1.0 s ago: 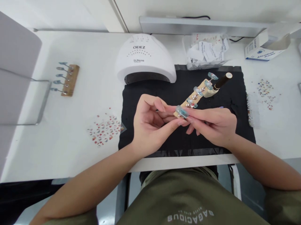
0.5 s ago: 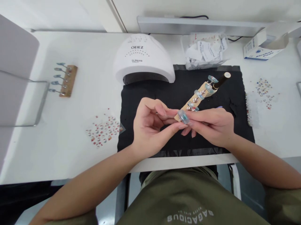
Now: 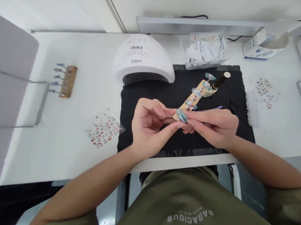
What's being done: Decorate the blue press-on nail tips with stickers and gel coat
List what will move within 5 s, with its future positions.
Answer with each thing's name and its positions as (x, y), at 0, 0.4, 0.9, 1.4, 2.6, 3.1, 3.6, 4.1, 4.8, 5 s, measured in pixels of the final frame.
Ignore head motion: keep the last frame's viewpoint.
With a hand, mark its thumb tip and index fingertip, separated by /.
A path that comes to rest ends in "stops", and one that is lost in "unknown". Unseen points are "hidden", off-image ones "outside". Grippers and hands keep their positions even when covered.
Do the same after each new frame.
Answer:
wooden nail tip stand: (190, 101) (187, 96) (191, 99) (192, 101) (187, 98) (189, 97) (192, 99) (177, 95) stops
blue nail tip on metal peg: (182, 116) (183, 117) (188, 123) (190, 121) (183, 120) (186, 130) (190, 127) (186, 113) (186, 104) (186, 105)
left hand: (185, 125)/(166, 118) (183, 125)/(165, 119) (189, 130)/(168, 126) (188, 128)/(169, 126) (185, 129)/(164, 129) (188, 127)/(164, 129) (189, 126)/(166, 126) (172, 103)/(152, 102) (161, 103)/(154, 94) (161, 104)/(155, 93)
right hand: (189, 122)/(177, 120) (201, 111)/(191, 108) (194, 112)/(186, 111) (194, 112)/(191, 111) unknown

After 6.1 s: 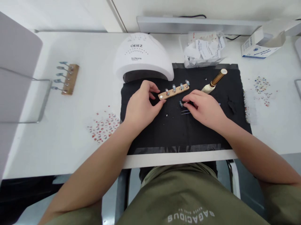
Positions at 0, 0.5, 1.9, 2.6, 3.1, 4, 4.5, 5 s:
wooden nail tip stand: (174, 92) (174, 92) (174, 88) (184, 88) (186, 92) (187, 95) (187, 95) (185, 92)
left hand: (161, 102)/(156, 91) (161, 101)/(158, 92) (169, 99)/(153, 91) (169, 106)/(156, 105) (171, 110)/(158, 113) (172, 114)/(155, 127) (172, 113)/(153, 127) (172, 109)/(153, 121)
right hand: (185, 104)/(180, 103) (183, 103)/(179, 105) (200, 94)/(196, 94) (211, 81)/(208, 79) (211, 83)/(209, 86) (213, 83)/(211, 89) (213, 83)/(210, 90) (210, 82)/(211, 84)

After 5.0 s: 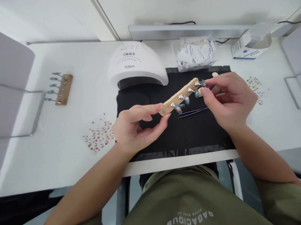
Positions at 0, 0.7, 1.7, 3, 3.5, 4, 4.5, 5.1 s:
wooden nail tip stand: (179, 97) (168, 95) stops
clear sheet of red and white nail stickers: (100, 134) (100, 134) (100, 134) hidden (103, 120) (104, 116) (188, 111) (182, 120)
left hand: (167, 115)/(148, 128) (161, 104)/(148, 99) (112, 141)/(92, 121) unknown
right hand: (202, 86)/(203, 88) (205, 95)/(201, 102) (189, 124)/(213, 132) (186, 125)/(207, 131) (187, 125)/(206, 131) (187, 125)/(205, 131) (179, 122)/(177, 117) (185, 112)/(182, 110)

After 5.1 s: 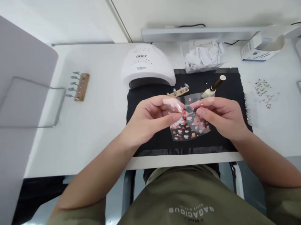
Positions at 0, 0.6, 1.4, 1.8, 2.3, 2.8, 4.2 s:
clear sheet of red and white nail stickers: (189, 120) (186, 112) (186, 116) (187, 117) (189, 120) (187, 125) (189, 125)
left hand: (186, 115)/(183, 110) (184, 113)/(182, 114) (187, 114)/(181, 116) (190, 117)/(181, 116) (189, 118)/(184, 121) (191, 126)/(183, 126) (193, 137)/(183, 129)
right hand: (192, 112)/(190, 110) (190, 116)/(188, 110) (189, 119)/(189, 115) (189, 120)/(189, 117) (194, 117)/(194, 117) (194, 121)/(195, 119) (195, 127)/(193, 123)

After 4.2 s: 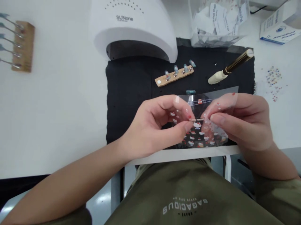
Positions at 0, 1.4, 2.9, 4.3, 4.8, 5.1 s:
clear sheet of red and white nail stickers: (203, 120) (202, 116) (208, 102) (197, 90) (228, 78) (203, 84)
blue tweezers: (206, 101) (206, 101) (222, 153) (240, 117) (240, 134) (236, 136)
left hand: (208, 137)/(192, 124) (191, 108)/(187, 124) (188, 100)/(187, 102) (198, 118)/(206, 119) (204, 122)/(220, 125) (203, 121)/(214, 125)

